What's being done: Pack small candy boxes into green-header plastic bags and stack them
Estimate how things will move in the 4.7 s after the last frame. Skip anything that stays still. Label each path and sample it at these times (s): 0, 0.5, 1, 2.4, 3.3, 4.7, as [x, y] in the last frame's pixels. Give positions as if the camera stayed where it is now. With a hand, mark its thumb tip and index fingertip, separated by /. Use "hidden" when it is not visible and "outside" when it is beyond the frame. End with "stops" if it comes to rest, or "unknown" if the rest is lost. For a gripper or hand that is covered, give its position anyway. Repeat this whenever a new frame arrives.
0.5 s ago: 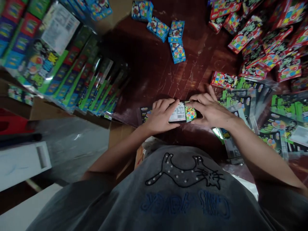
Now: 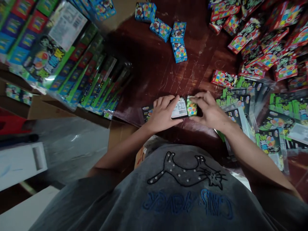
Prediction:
green-and-black plastic candy bag: [166, 110] [162, 111] [32, 24] [39, 29] stops
green-and-black plastic candy bag: [236, 132] [236, 132] [236, 132] [214, 116] [178, 112] [177, 113]
small blue candy box: [180, 52] [180, 52] [180, 52] [180, 52] [180, 52] [182, 87]
left hand: [180, 120]/[180, 97] [177, 119]/[169, 88] [100, 39]/outside [215, 117]/[218, 112] [184, 111]/[184, 107] [185, 79]/[187, 75]

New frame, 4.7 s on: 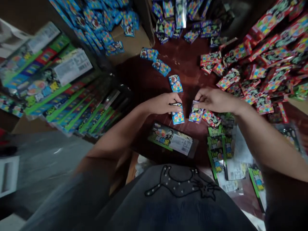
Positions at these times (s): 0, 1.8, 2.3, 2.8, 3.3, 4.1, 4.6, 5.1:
green-and-black plastic candy bag: [172, 139] [172, 139] [172, 139] [172, 139] [161, 145] [147, 140] [150, 141] [153, 138]
small blue candy box: [178, 116] [180, 115] [177, 109] [177, 111] [175, 114] [169, 133] hidden hidden
small purple candy box: [196, 112] [193, 118] [190, 119] [187, 119] [185, 120] [174, 136] [172, 138] [174, 133]
small red candy box: [211, 118] [211, 118] [206, 120] [203, 119] [199, 119] [192, 118] [192, 118] [180, 131]
small green candy box: hidden hidden [220, 123] [215, 118] [208, 114] [208, 114] [208, 114] [204, 115]
left hand: [180, 110]/[182, 106] [186, 121]/[186, 106] [204, 126]/[213, 103] [201, 130]/[205, 106] [168, 157]/[173, 138] [153, 150]/[152, 129] [157, 150]/[157, 130] [159, 148]/[160, 128]

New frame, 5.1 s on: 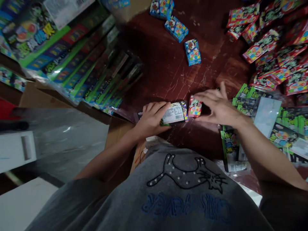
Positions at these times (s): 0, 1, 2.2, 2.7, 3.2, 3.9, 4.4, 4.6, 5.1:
green-and-black plastic candy bag: [163, 114] [165, 112] [169, 115] outside [22, 22] stops
small red candy box: [195, 107] [188, 109] hidden hidden hidden hidden hidden hidden hidden
small green candy box: [221, 93] [211, 97] hidden hidden hidden hidden hidden hidden hidden
left hand: [169, 126]/[171, 104] [173, 124]/[175, 102] [177, 127]/[178, 103] [90, 41]/outside [135, 101]/[136, 88] [167, 106]/[171, 98] unknown
right hand: [197, 117]/[193, 96] [210, 112]/[204, 85] [189, 127]/[189, 115] [186, 112]/[185, 97] unknown

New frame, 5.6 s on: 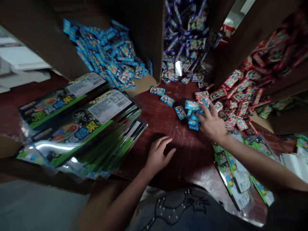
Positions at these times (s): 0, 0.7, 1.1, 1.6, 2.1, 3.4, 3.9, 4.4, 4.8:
handful of blue candy boxes: [196, 112] [198, 121] stops
handful of purple candy boxes: [183, 48] [183, 48] [183, 41] [192, 57] [201, 98] [200, 103] stops
green-and-black plastic candy bag: hidden hidden hidden hidden [237, 168] [207, 174] [215, 171] [197, 159] [195, 160]
left hand: [173, 149]/[172, 140] [188, 58]/[177, 33] [185, 51]/[175, 36] [191, 64]/[193, 53] [210, 126]/[212, 105] unknown
right hand: [201, 125]/[195, 115] [189, 47]/[190, 26] [180, 33]/[188, 25] [206, 65]/[201, 47] [234, 150]/[244, 135] [215, 179]/[208, 148] [225, 174]/[223, 172] unknown

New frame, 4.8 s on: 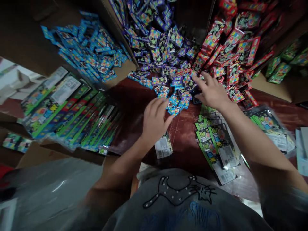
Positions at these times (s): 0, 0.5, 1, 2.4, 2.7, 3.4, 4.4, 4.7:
green-and-black plastic candy bag: [162, 141] [162, 141] [162, 141] [162, 141] [162, 141] [150, 151] [143, 148] [148, 148]
small blue candy box: [201, 99] [201, 99] [204, 111] [176, 127] [182, 138] [172, 135] [165, 144] [169, 146]
small purple candy box: hidden [204, 80] [190, 132] [192, 136] [192, 136] [177, 142] [171, 151] [169, 154]
left hand: [172, 115]/[166, 101] [200, 84]/[202, 70] [201, 139]/[190, 115] [175, 136]/[183, 122] [182, 146]/[191, 127] [151, 159]/[155, 141] [150, 158]/[148, 136] [153, 159]/[153, 136]
right hand: [193, 94]/[196, 76] [203, 85]/[204, 79] [204, 119]/[202, 111] [229, 98]/[237, 89] unknown

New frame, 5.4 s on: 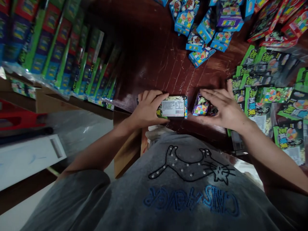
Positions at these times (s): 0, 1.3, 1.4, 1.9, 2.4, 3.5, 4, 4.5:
green-and-black plastic candy bag: [164, 107] [173, 107] [173, 108] [177, 106] [182, 104] [166, 109] [165, 110] [147, 89]
small purple candy box: [201, 105] [198, 108] [198, 111] hidden hidden hidden hidden hidden
small red candy box: hidden [209, 109] [210, 112] [209, 106] [200, 107] hidden hidden hidden
small green candy box: [275, 95] [275, 95] [275, 95] [275, 95] [275, 95] [201, 101] [188, 112] hidden
left hand: [168, 121]/[168, 95] [176, 121]/[182, 95] [177, 121]/[183, 96] [180, 120]/[185, 94] [183, 117]/[190, 93] [173, 120]/[174, 94] [173, 121]/[177, 97] [163, 99]/[149, 75]
right hand: [194, 118]/[194, 92] [206, 121]/[204, 100] [207, 122]/[203, 102] [208, 118]/[206, 95] [206, 120]/[239, 79] [197, 108]/[202, 86] [188, 124]/[187, 106] [223, 108]/[248, 88]

